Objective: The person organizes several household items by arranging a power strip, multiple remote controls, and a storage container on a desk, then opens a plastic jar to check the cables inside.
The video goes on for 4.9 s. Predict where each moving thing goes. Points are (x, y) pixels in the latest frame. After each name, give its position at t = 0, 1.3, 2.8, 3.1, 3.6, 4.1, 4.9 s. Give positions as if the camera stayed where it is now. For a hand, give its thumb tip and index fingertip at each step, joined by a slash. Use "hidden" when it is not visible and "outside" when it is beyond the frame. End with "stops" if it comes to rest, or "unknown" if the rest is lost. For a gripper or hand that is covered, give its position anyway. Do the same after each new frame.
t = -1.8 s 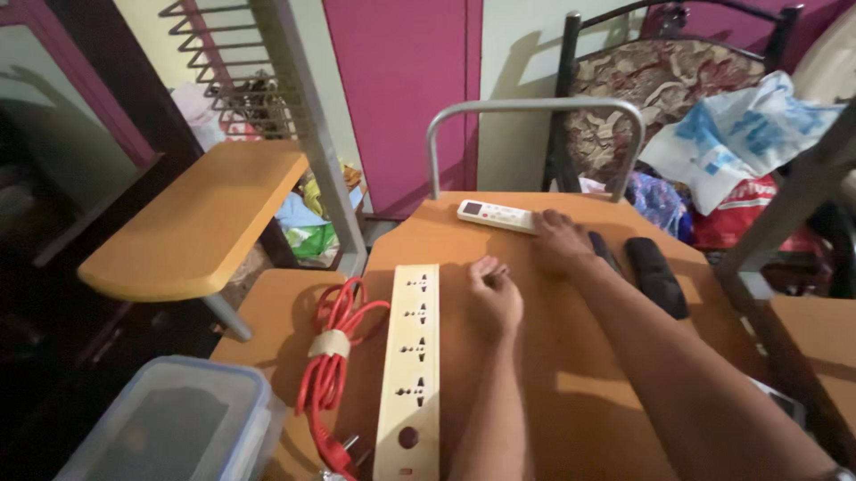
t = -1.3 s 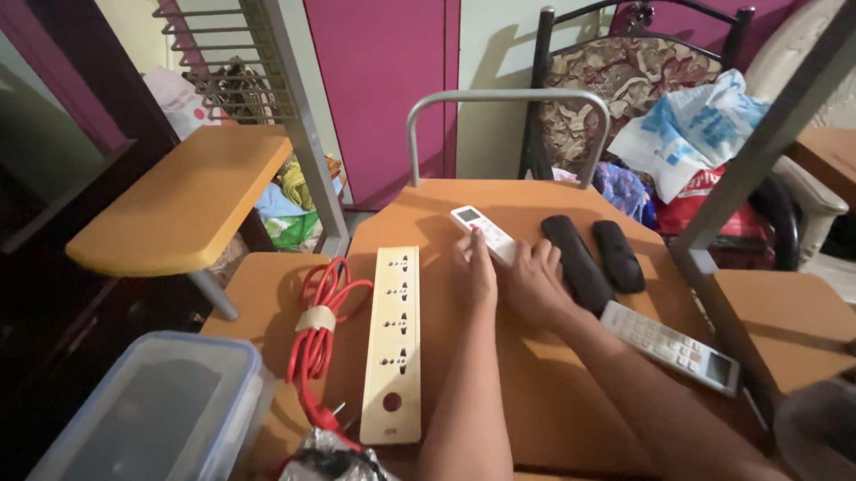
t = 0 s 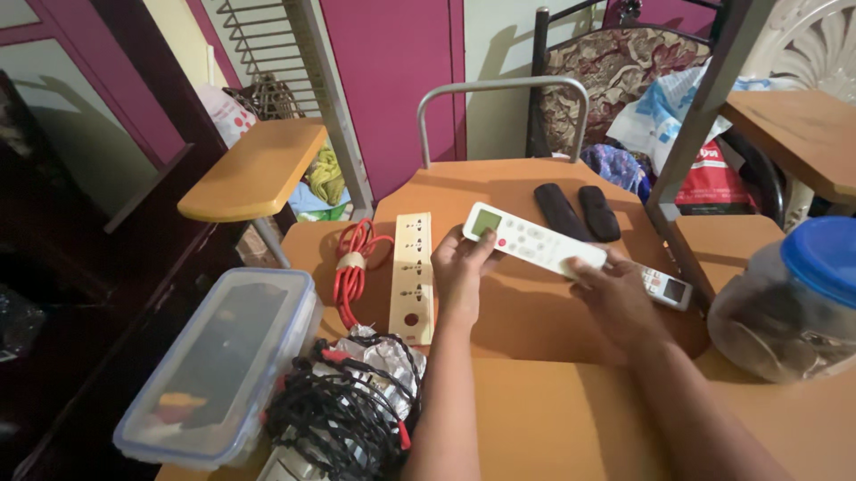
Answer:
white remote with red button: (534, 242) (583, 242) (537, 250) (540, 260) (578, 280) (519, 270) (507, 257)
white remote with cream keypad: (653, 283) (653, 283) (653, 283) (653, 283) (653, 283) (617, 268) (591, 238)
left hand: (489, 231)/(488, 224) (535, 296)/(538, 278) (491, 235)/(491, 229) (485, 242)/(500, 239) (550, 313)/(558, 291) (513, 288)/(507, 271) (481, 239)/(525, 253)
right hand: (578, 262)/(575, 252) (620, 233)/(614, 214) (559, 272)/(556, 252) (586, 264)/(573, 246) (610, 257)/(604, 228) (631, 266)/(637, 262) (605, 263)/(611, 236)

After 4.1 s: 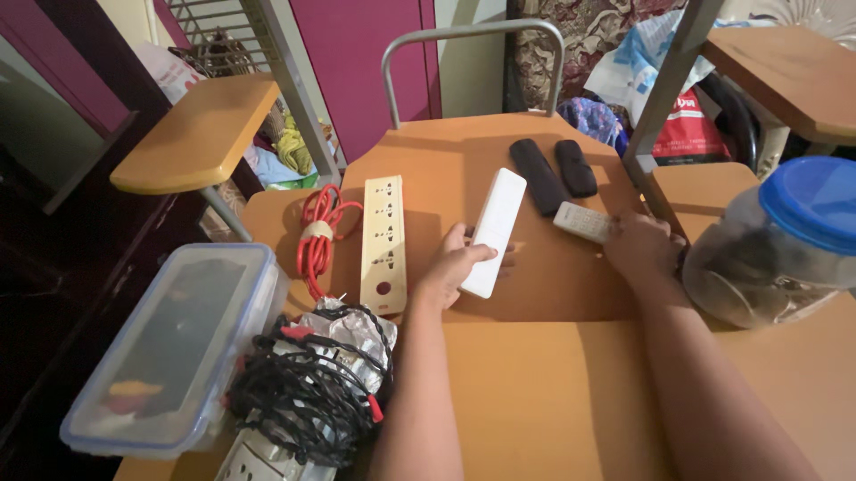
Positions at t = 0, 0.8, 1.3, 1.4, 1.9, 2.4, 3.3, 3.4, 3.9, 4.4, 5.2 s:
white remote with red button: (494, 231) (481, 216) (487, 215) (486, 220) (449, 236) (455, 248) (442, 256) (440, 257) (431, 262) stops
white remote with cream keypad: (599, 227) (569, 195) (587, 192) (571, 197) (562, 219) (545, 226) (526, 231) (517, 221) (527, 200) (546, 213) (516, 251)
left hand: (492, 251)/(485, 233) (456, 200)/(503, 213) (481, 217)/(485, 206) (491, 226)/(483, 212) (471, 245)/(445, 233) (465, 268)/(455, 260) (495, 203)/(492, 188) (481, 199)/(476, 181) (481, 218)/(474, 194) (521, 261)/(523, 233) (498, 223)/(504, 209)
right hand: (613, 225)/(619, 220) (586, 222)/(593, 193) (597, 186)/(598, 166) (583, 183)/(582, 165) (558, 205)/(548, 189) (574, 216)/(528, 196) (538, 219)/(526, 203) (539, 230)/(521, 220) (584, 200)/(581, 197) (592, 193)/(582, 188) (539, 231)/(524, 222)

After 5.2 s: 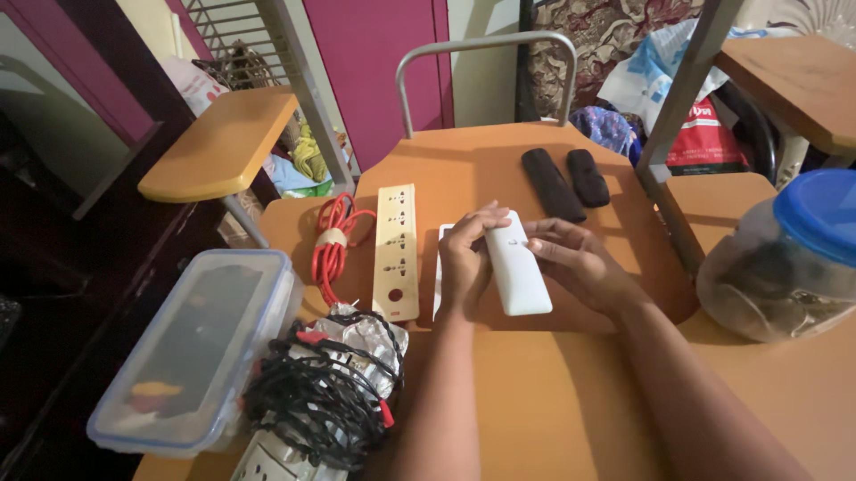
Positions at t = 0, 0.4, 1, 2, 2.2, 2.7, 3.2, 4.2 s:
white remote with cream keypad: (516, 263) (513, 256) (496, 272) (474, 279) stops
long black TV remote: (552, 186) (552, 186) (544, 176) (500, 198) (494, 208) (496, 215) (503, 220) (538, 254)
left hand: (499, 234)/(505, 221) (488, 224)/(484, 198) (511, 262)/(502, 259) (482, 220)/(473, 247) (498, 215)/(504, 217) (506, 235)/(500, 226) (504, 240)/(489, 221) (542, 289)/(539, 258)
right hand: (539, 243)/(525, 233) (531, 253)/(519, 232) (550, 214)/(569, 203) (538, 230)/(526, 226) (531, 251)/(521, 237) (551, 245)/(541, 232) (587, 219)/(585, 214) (595, 220)/(577, 195)

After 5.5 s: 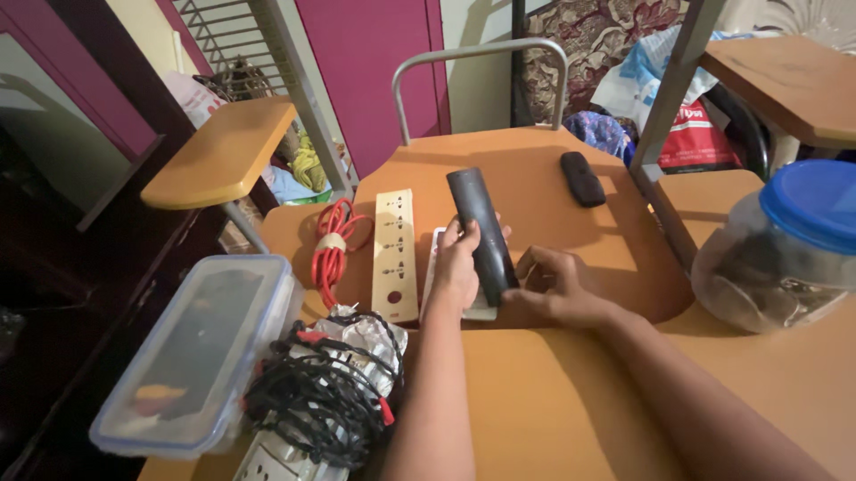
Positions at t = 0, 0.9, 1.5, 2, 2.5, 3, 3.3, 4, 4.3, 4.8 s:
long black TV remote: (483, 237) (500, 265) (546, 278) (531, 290) (519, 282) stops
short rounded black remote: (582, 179) (582, 179) (579, 171) (575, 211) (562, 258) (572, 246) (576, 243) (573, 267) (572, 275) (570, 287)
left hand: (475, 220)/(486, 211) (501, 229)/(493, 216) (547, 251)/(523, 235) (545, 263)/(510, 227) (532, 275)/(523, 233) (518, 247)/(519, 212) (564, 266)/(563, 252) (503, 229)/(498, 222) (501, 231)/(495, 225) (491, 228)/(486, 221)
right hand: (507, 298)/(524, 279) (569, 208)/(578, 212) (574, 188)/(593, 187) (564, 230)/(556, 219) (572, 286)/(582, 272) (589, 255)/(593, 240) (574, 225)/(596, 199) (562, 261)/(563, 248) (541, 265)/(547, 264) (585, 265)/(596, 263)

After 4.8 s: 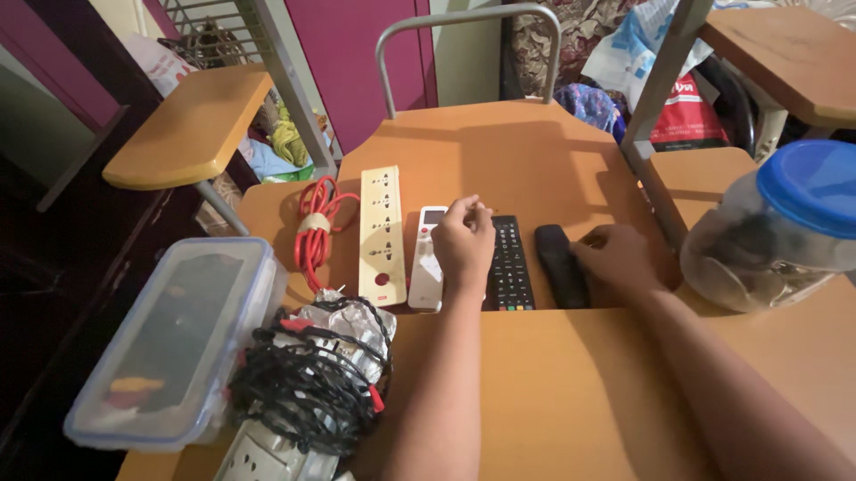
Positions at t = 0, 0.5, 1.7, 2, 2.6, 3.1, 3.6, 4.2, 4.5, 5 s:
clear rectangular lidded container: (181, 341) (181, 341) (201, 327) (182, 287) (431, 142) (475, 151) (454, 135) (438, 116) (433, 113) (431, 113)
left hand: (482, 207)/(477, 199) (542, 236)/(536, 219) (186, 395)/(185, 386) (173, 378)/(124, 377) (354, 140)/(353, 147) (431, 139)/(427, 142) (421, 167)/(404, 118) (399, 135)/(403, 134) (404, 152)/(401, 125) (400, 154)/(400, 125)
right hand: (576, 245)/(587, 243) (558, 247)/(561, 245) (254, 266)/(276, 242) (260, 237)/(277, 190) (509, 126)/(507, 133) (535, 149)/(533, 154) (489, 138)/(524, 142) (483, 132)/(494, 118) (477, 144)/(481, 117) (470, 157)/(482, 114)

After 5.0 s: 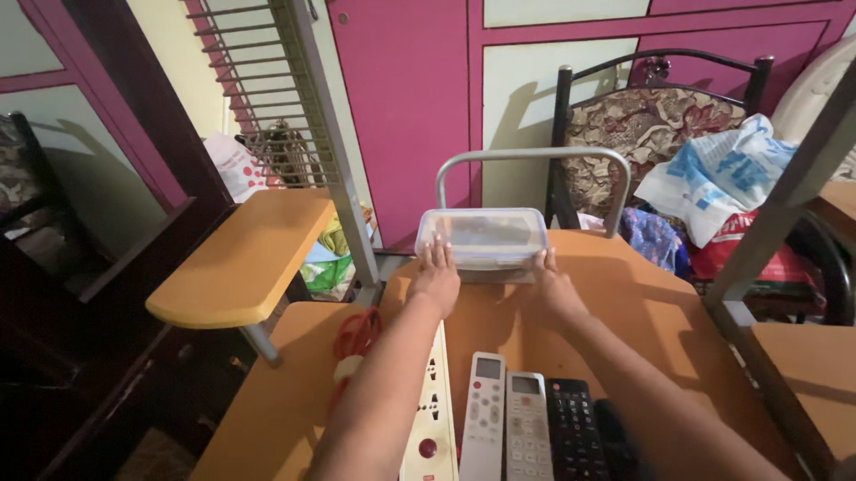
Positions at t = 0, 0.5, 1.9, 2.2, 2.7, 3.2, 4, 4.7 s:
left hand: (444, 282)/(446, 250) (441, 284)/(445, 246) (508, 321)/(514, 260) (587, 349)/(591, 281) (686, 412)/(702, 370) (835, 469)/(855, 431) outside outside
right hand: (524, 296)/(540, 249) (510, 316)/(544, 245) (569, 339)/(555, 287) (610, 362)/(595, 300) (749, 444)/(734, 375) outside outside outside

